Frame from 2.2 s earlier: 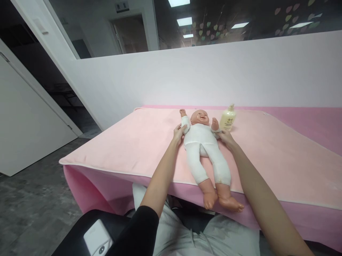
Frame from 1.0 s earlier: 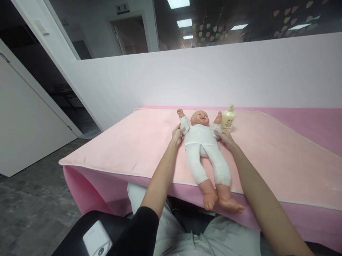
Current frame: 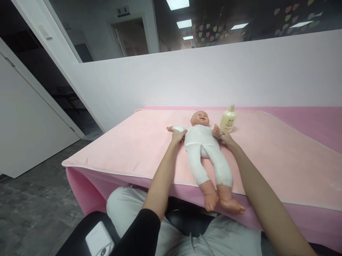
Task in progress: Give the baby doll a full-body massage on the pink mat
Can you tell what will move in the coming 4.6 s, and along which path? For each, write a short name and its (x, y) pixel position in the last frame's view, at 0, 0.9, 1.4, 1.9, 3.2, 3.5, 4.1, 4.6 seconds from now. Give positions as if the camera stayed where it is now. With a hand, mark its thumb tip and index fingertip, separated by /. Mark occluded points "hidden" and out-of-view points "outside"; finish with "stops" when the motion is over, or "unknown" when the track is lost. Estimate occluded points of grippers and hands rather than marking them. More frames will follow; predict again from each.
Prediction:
baby doll with white cloth body: (203, 144) (203, 142) (203, 141) (203, 135) stops
left hand: (187, 130)/(182, 129) (190, 129)/(190, 131) (197, 139)/(197, 134) (191, 131)/(190, 127) (199, 154)/(203, 155) (186, 133)/(180, 124) (192, 147)/(193, 137) (190, 136)/(186, 126)
right hand: (214, 136)/(215, 134) (212, 135)/(215, 131) (214, 135)/(216, 131) (223, 128)/(222, 126) (229, 127)/(229, 127) (224, 127)/(228, 125) (228, 129)/(228, 129) (219, 130)/(222, 126)

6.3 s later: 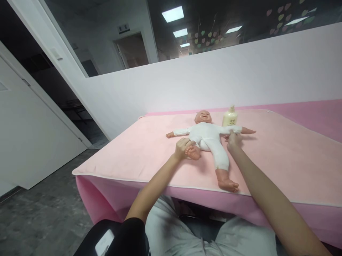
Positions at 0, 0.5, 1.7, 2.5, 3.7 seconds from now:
left hand: (200, 155)/(194, 145) (193, 143)/(193, 134) (190, 144)/(182, 134) (187, 142)/(181, 133) (191, 141)/(188, 132)

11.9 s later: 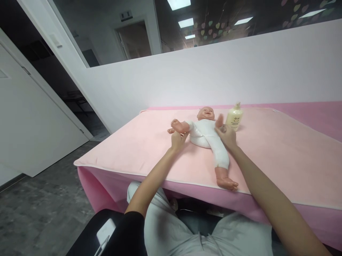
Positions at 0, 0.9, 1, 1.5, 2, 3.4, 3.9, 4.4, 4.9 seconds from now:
left hand: (188, 132)/(185, 125) (197, 140)/(198, 129) (198, 141)/(201, 131) (184, 127)/(180, 126) (190, 132)/(188, 127) unknown
right hand: (217, 127)/(220, 129) (213, 129)/(216, 129) (212, 130)/(215, 128) (233, 121)/(229, 128) (216, 126)/(220, 130) (211, 132)/(214, 129) (233, 119)/(230, 127) (211, 131)/(214, 130) (216, 129)/(217, 129)

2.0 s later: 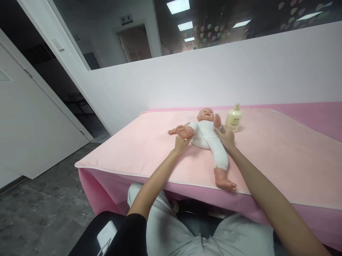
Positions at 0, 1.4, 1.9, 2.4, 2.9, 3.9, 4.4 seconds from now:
right hand: (216, 127)/(219, 131) (211, 133)/(213, 130) (232, 120)/(230, 129) (211, 132)/(214, 131) (215, 130)/(217, 130) (213, 132)/(215, 130) (216, 128)/(219, 131)

